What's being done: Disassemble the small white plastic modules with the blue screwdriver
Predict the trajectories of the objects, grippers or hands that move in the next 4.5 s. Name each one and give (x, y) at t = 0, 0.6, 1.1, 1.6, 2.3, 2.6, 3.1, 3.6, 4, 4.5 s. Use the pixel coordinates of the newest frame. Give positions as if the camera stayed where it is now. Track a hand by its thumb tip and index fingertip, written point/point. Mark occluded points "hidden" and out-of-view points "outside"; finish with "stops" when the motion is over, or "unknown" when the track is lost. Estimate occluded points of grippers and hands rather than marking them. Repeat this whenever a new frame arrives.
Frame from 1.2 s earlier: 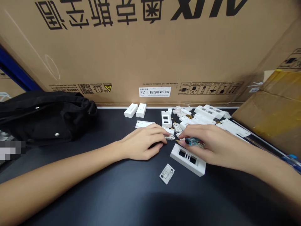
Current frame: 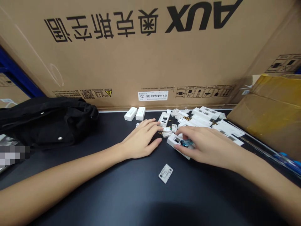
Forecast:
blue screwdriver: (186, 144) (225, 109) (217, 116) (215, 114) (205, 129) (193, 148) (180, 149) (181, 151) (179, 148) (191, 132)
white housing with two windows: (179, 146) (197, 179) (197, 179) (197, 179) (197, 179) (192, 179) (177, 154) (175, 152) (169, 147) (161, 128)
left hand: (160, 140)/(164, 130) (163, 140)/(164, 128) (158, 135)/(159, 131) (160, 139)/(164, 130) (166, 149)/(174, 138) (154, 133)/(159, 128) (157, 133)/(157, 132) (156, 136)/(166, 134) (164, 144)/(166, 138) (160, 135)/(163, 129)
right hand: (177, 145)/(182, 140) (220, 111)/(219, 114) (217, 117)/(214, 113) (213, 116)/(210, 116) (196, 130)/(191, 128) (186, 171)/(178, 148) (174, 161)/(171, 146) (173, 159)/(175, 149) (184, 151)/(170, 147) (195, 134)/(184, 127)

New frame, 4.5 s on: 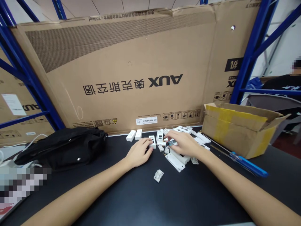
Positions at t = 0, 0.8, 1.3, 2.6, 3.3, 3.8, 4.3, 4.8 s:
blue screwdriver: (171, 143) (173, 141) (173, 141) (164, 163) (166, 163) (203, 133) (210, 140) (184, 137)
small white plastic insert: (159, 176) (159, 176) (159, 176) (159, 176) (161, 168) (199, 135) (212, 149) hidden
short white cover plate: hidden hidden hidden (150, 154) (149, 155) (149, 157) (156, 156) (155, 155)
left hand: (153, 148)/(154, 144) (153, 151)/(157, 146) (152, 150)/(155, 143) (146, 155)/(150, 151) (145, 150)/(148, 150) (146, 152)/(150, 154) (151, 153)/(151, 153) (150, 150)/(155, 142)
right hand: (174, 144)/(167, 140) (175, 142)/(169, 140) (175, 141)/(169, 139) (164, 170)/(155, 165) (165, 170)/(163, 167) (200, 139)/(206, 138) (212, 149)/(213, 146) (179, 139)/(184, 142)

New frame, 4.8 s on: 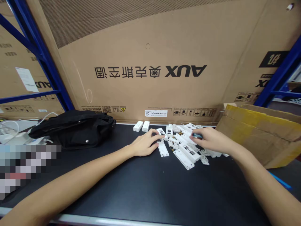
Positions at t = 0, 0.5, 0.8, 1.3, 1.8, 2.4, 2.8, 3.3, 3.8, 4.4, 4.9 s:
blue screwdriver: (198, 136) (191, 143) (191, 145) (188, 147) (185, 152) (181, 150) (202, 127) (203, 127) (202, 127) (198, 122) (200, 123)
short white cover plate: (163, 149) (163, 149) (163, 149) (165, 140) (162, 140) stops
white plastic module: (146, 126) (146, 126) (146, 126) (146, 126) (146, 126) (146, 126) (146, 126) (146, 127) (153, 133) (155, 137) (146, 132)
left hand: (159, 144)/(165, 137) (156, 144)/(160, 135) (161, 149)/(162, 133) (162, 138)/(162, 129) (156, 134)/(158, 128) (158, 135)/(159, 128) (154, 134)/(154, 129) (154, 133)/(155, 131) (150, 135)/(158, 132) (157, 139)/(158, 133) (145, 128)/(145, 127)
right hand: (192, 137)/(196, 141) (184, 147)/(184, 147) (186, 149)/(185, 147) (183, 151)/(180, 144) (182, 167)/(181, 157) (177, 152)/(174, 151) (200, 127)/(200, 131) (202, 129)/(204, 130) (200, 127)/(201, 130) (195, 123)/(195, 126) (196, 124)/(198, 128)

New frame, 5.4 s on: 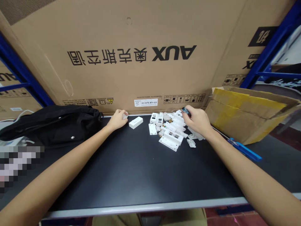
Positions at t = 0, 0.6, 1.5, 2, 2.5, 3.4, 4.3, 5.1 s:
blue screwdriver: (186, 111) (169, 122) (182, 118) (176, 121) (175, 119) (173, 136) (170, 133) (175, 123)
white plastic module: (125, 116) (155, 128) (162, 138) (158, 134) (157, 134) (156, 145) (158, 145) (157, 141)
left hand: (127, 119)/(128, 115) (152, 123)/(157, 122) (168, 149)/(165, 137) (166, 144)/(163, 133) (166, 143)/(163, 134) (164, 151)/(161, 150) (171, 155)/(162, 144) (170, 151)/(161, 139)
right hand: (184, 113)/(188, 116) (166, 124)/(170, 126) (184, 100)/(178, 113) (181, 113)/(174, 119) (172, 116)/(168, 121) (163, 143)/(157, 145) (161, 142)/(164, 142) (165, 127)/(169, 129)

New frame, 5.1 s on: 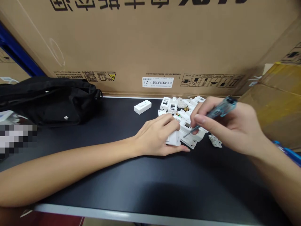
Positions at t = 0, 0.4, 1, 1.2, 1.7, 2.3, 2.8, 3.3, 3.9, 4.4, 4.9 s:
blue screwdriver: (214, 114) (198, 121) (197, 120) (199, 118) (188, 125) (182, 132) (178, 134) (189, 139) (224, 126) (212, 127) (202, 140)
white plastic module: (173, 137) (174, 137) (154, 121) (150, 126) (148, 120) (159, 125) (164, 125) (162, 134) (164, 133) (167, 140) (168, 142)
left hand: (191, 153)/(177, 132) (189, 158)/(173, 133) (165, 132)/(159, 120) (164, 139)/(153, 127) (151, 134)/(145, 126) (161, 131)/(162, 126) (161, 134)/(167, 135) (162, 150)/(154, 125) (164, 147)/(162, 125) (168, 156)/(165, 131) (168, 160)/(166, 133)
right hand: (193, 119)/(198, 122) (181, 128)/(185, 127) (181, 126)/(185, 128) (184, 122)/(183, 128) (182, 129)/(182, 132) (164, 136)/(166, 125) (164, 134)/(172, 132) (168, 141)/(163, 123) (194, 120)/(182, 117) (197, 131)/(194, 121) (182, 143)/(184, 142)

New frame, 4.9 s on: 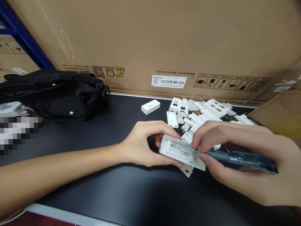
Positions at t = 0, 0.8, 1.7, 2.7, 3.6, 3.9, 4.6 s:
blue screwdriver: (233, 159) (226, 151) (230, 148) (227, 146) (221, 148) (220, 147) (219, 151)
left hand: (182, 174)/(180, 141) (182, 172)/(182, 143) (181, 172)/(183, 144) (184, 171)/(184, 143) (183, 170)/(183, 144) (183, 171)/(183, 144) (181, 167)/(180, 140)
right hand: (201, 157)/(206, 157) (199, 155)/(201, 157) (197, 158)/(198, 153) (195, 152)/(195, 151) (194, 157)/(191, 151) (194, 160)/(191, 151) (194, 159)/(191, 154)

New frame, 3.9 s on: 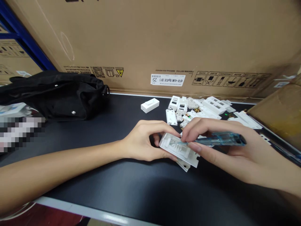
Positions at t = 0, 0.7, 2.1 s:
blue screwdriver: (214, 140) (213, 144) (205, 142)
white plastic module: (179, 149) (178, 147) (169, 122)
left hand: (180, 165)/(180, 139) (178, 161)/(178, 135) (172, 128)/(174, 133)
right hand: (190, 153)/(187, 145) (190, 152)/(187, 148) (180, 137)/(178, 132)

